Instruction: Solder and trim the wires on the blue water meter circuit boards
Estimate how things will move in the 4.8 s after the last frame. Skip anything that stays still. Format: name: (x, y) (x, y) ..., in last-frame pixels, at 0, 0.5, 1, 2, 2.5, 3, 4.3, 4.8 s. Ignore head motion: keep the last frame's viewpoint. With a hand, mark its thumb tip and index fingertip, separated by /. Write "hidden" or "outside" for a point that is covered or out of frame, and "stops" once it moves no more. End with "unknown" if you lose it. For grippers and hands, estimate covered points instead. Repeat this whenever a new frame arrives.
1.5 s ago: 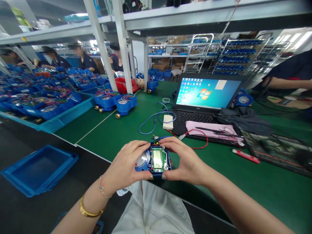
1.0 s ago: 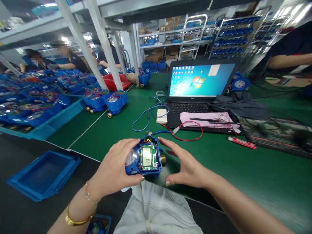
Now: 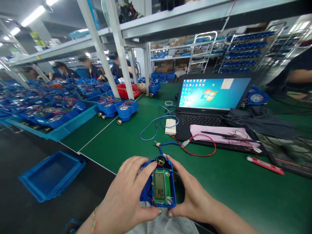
blue water meter with LCD board: (156, 184) (153, 183) (154, 175) (155, 175) (155, 175) (154, 173) (157, 167) (157, 167)
blue-handled cutting pliers: (163, 146) (163, 146) (163, 146) (177, 141) (190, 165) (178, 162) (204, 166) (196, 162)
left hand: (151, 205)/(156, 166) (152, 199)/(155, 166) (151, 189)/(154, 160) (157, 194)/(165, 162) (157, 200)/(165, 162) (158, 199)/(164, 160) (165, 195)/(165, 151) (159, 182)/(163, 149)
right hand: (167, 219)/(169, 158) (164, 217)/(164, 163) (174, 174)/(167, 149) (183, 144)/(179, 149) (196, 169)/(190, 159) (187, 160)/(179, 156) (208, 171)/(202, 161) (163, 182)/(172, 148)

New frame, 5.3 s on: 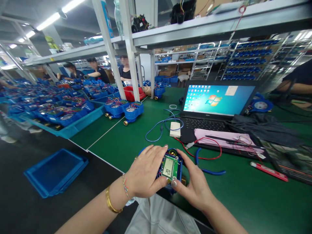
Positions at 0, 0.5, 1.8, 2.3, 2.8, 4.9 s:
blue water meter with LCD board: (165, 167) (162, 166) (148, 164) (149, 164) (149, 162) (122, 153)
left hand: (171, 181)/(168, 150) (161, 184)/(158, 148) (146, 184)/(134, 154) (144, 179)/(135, 150) (144, 161)/(139, 143) (112, 157)/(122, 156)
right hand: (171, 179)/(176, 151) (175, 172)/(175, 146) (155, 157)/(159, 146) (156, 158)/(161, 147) (158, 157)/(158, 143) (142, 147)/(130, 159)

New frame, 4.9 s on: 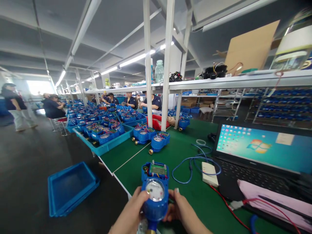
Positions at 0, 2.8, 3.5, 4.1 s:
blue water meter with loose wires: (160, 141) (165, 137) (160, 169) (182, 213)
left hand: (147, 190)/(152, 190) (159, 130)/(156, 128) (155, 180)/(150, 160) outside/(171, 192)

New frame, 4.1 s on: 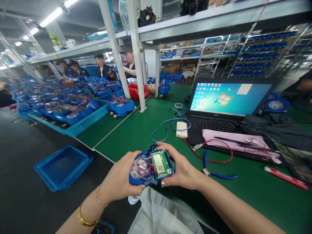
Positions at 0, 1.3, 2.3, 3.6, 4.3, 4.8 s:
blue water meter with loose wires: (151, 167) (149, 169) (147, 173) (144, 174) (144, 174) (147, 170)
blue-handled cutting pliers: (210, 169) (212, 167) hidden (142, 202) (135, 206) (191, 194)
left hand: (140, 184)/(143, 155) (132, 162)/(131, 165) (135, 164)/(138, 169) (134, 169)/(136, 170) (134, 168)/(137, 169) (135, 157)/(138, 156)
right hand: (161, 186)/(157, 150) (214, 164)/(205, 158) unknown

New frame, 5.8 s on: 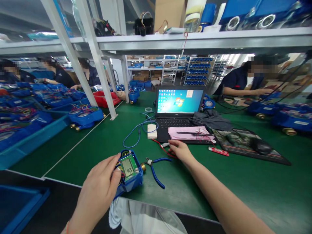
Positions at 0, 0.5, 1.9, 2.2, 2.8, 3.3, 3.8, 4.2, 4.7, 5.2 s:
blue water meter with loose wires: (126, 174) (123, 175) (120, 177) (125, 174) (126, 173) (127, 172) (127, 179) stops
red cable with probe connector: (166, 144) (155, 150) (133, 162) (132, 162) (133, 163) (134, 163) (134, 168) (136, 183) (135, 186) (136, 186)
left hand: (118, 170)/(120, 156) (130, 172)/(127, 160) (127, 184)/(112, 156) (133, 184)/(123, 157) unknown
right hand: (167, 142)/(167, 141) (168, 157)/(160, 146) (127, 166)/(129, 162) (127, 163)/(128, 161) unknown

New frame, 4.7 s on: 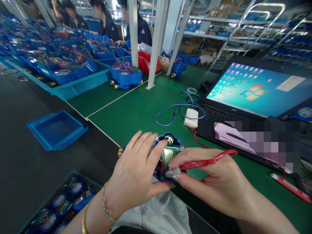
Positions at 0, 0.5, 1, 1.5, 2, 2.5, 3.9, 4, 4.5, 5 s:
blue water meter with loose wires: (161, 159) (162, 159) (162, 157) (161, 156) (162, 154) (161, 150) stops
red cable with probe connector: (174, 172) (174, 172) (175, 172) (173, 172) (172, 172) (178, 154) (174, 161) (174, 161) (171, 163) (171, 160)
left hand: (171, 180)/(167, 144) (169, 179)/(167, 143) (168, 176)/(167, 143) (169, 175)/(167, 143) (166, 173)/(167, 142) (168, 167)/(165, 136) (168, 167)/(165, 136) (168, 166)/(165, 136) (168, 166)/(165, 136) (164, 164)/(165, 137)
right hand: (176, 171)/(171, 173) (175, 171)/(170, 172) (176, 173)/(172, 172) (173, 173)/(171, 176) (172, 172)/(168, 174) (177, 157)/(176, 157) (174, 163)/(168, 160) (173, 163)/(168, 160) (171, 164)/(165, 164) (167, 161)/(166, 164)

